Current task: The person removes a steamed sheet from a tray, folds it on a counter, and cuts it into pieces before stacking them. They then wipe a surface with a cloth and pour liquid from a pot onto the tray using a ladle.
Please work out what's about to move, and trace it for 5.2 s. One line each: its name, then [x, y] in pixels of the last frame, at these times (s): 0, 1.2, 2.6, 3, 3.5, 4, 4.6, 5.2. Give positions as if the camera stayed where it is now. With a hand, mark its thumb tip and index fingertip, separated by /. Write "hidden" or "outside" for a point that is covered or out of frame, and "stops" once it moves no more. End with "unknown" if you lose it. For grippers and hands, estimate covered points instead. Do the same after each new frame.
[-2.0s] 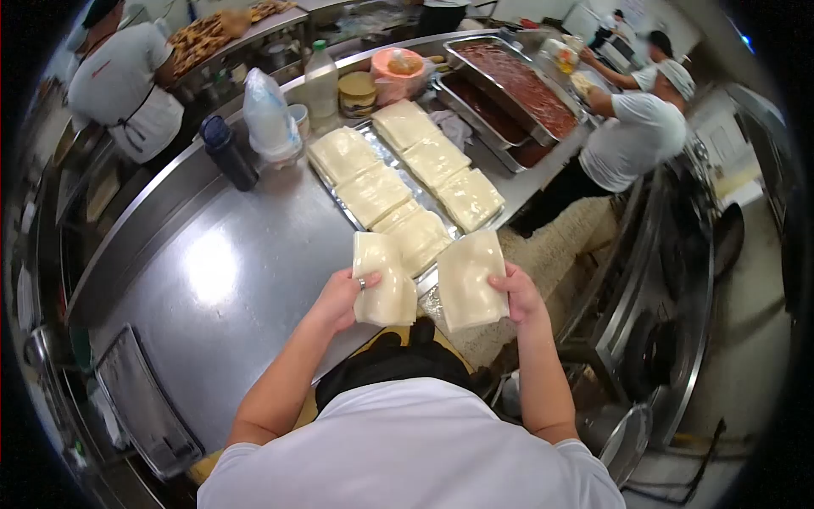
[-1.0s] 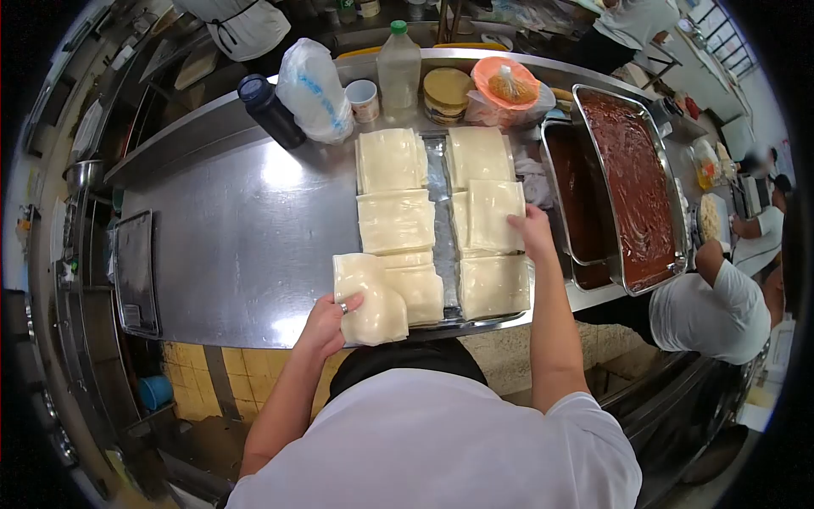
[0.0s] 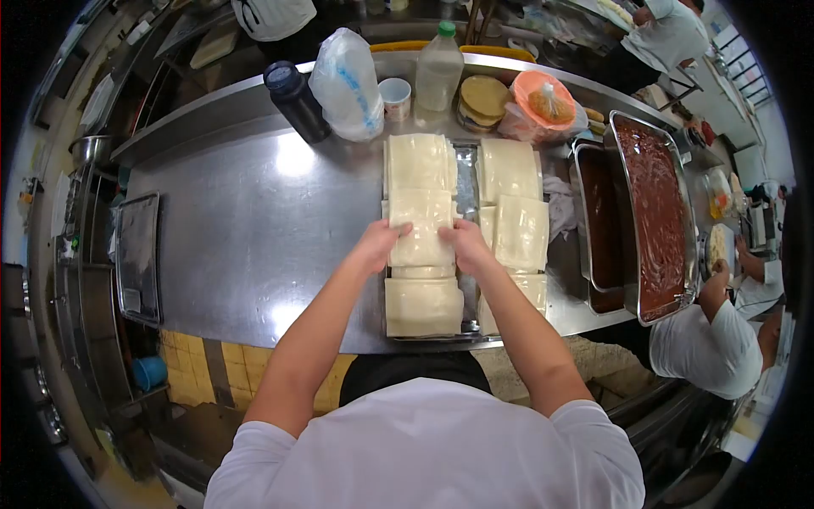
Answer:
folded steamed sheet stack: [421, 228] [423, 235] [426, 244] stops
folded steamed sheet stack: [521, 233] [521, 233] [522, 232] [518, 229] [514, 233] [516, 233] [496, 287] [496, 287]
left hand: [411, 221]/[414, 222] [392, 254]/[383, 247] [517, 224]/[513, 227] [507, 224]/[502, 224] [506, 245]/[482, 226] [493, 258]/[474, 240] [320, 352]/[317, 340] [197, 422]/[195, 416]
right hand: [439, 230]/[435, 223] [470, 267]/[477, 249] [539, 222]/[538, 223] [539, 216]/[538, 214] [534, 241]/[540, 231] [543, 252]/[552, 239] [344, 335]/[346, 322] [189, 411]/[187, 402]

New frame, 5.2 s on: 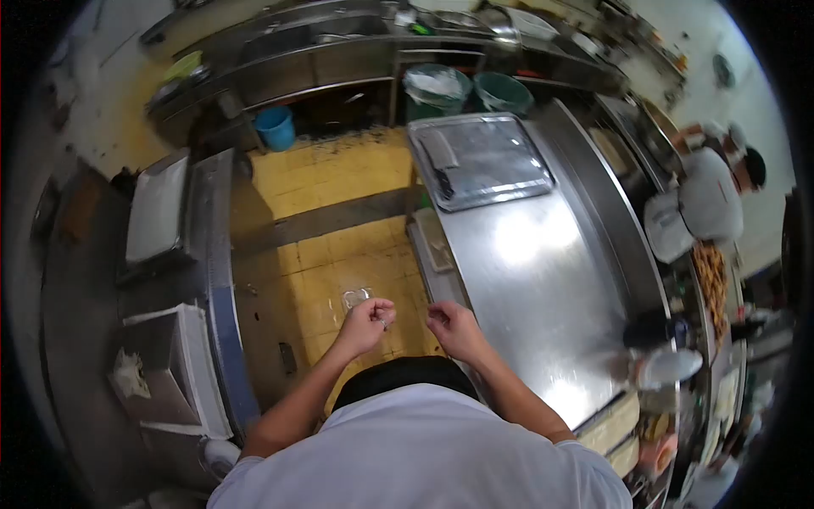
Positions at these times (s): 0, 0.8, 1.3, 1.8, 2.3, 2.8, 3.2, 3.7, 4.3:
left hand: [391, 315]/[392, 307] [306, 193]/[301, 191] [217, 204]/[213, 205] [167, 212]/[156, 211] [170, 225]/[169, 233] [169, 231]/[174, 237] [195, 212]/[177, 223] [242, 281]/[238, 310] [283, 392]/[292, 424]
right hand: [431, 320]/[433, 309] [349, 170]/[349, 169] [229, 175]/[228, 175] [183, 169]/[183, 170] [178, 199]/[181, 200] [176, 203]/[180, 203] [189, 190]/[175, 194] [213, 264]/[202, 275] [257, 399]/[253, 418]

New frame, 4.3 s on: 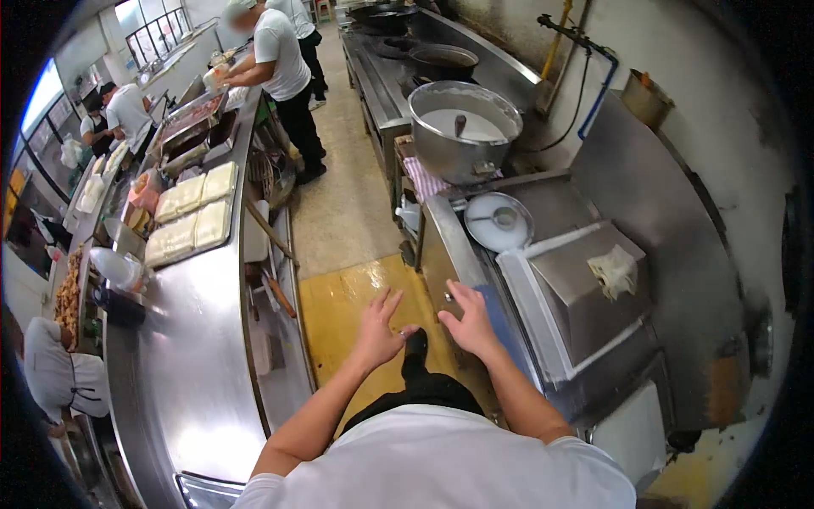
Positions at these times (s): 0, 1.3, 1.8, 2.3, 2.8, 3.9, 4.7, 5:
long-handled metal ladle: [459, 126] [471, 115] [452, 119] [479, 124] [463, 131] [456, 123] [462, 123] [480, 126]
left hand: [413, 328]/[402, 296] [430, 123]/[432, 114] stops
right hand: [444, 314]/[448, 293] [487, 120]/[490, 123] [473, 108]/[475, 112] [489, 136]/[492, 136] [479, 123]/[487, 127] [462, 134]/[469, 136] [470, 142]/[474, 143] [497, 125]/[505, 128]

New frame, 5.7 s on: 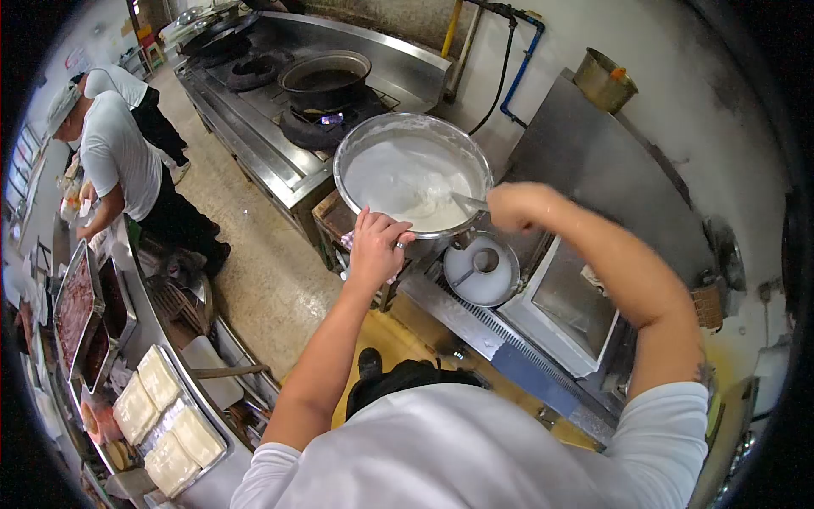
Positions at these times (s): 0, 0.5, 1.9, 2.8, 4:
long-handled metal ladle: [468, 202] [432, 194] [470, 189] [452, 210] [469, 201]
right hand: [506, 227]/[509, 225] [471, 239]/[475, 236] [510, 253]/[505, 254] [521, 248]/[518, 245] [510, 212]/[514, 213]

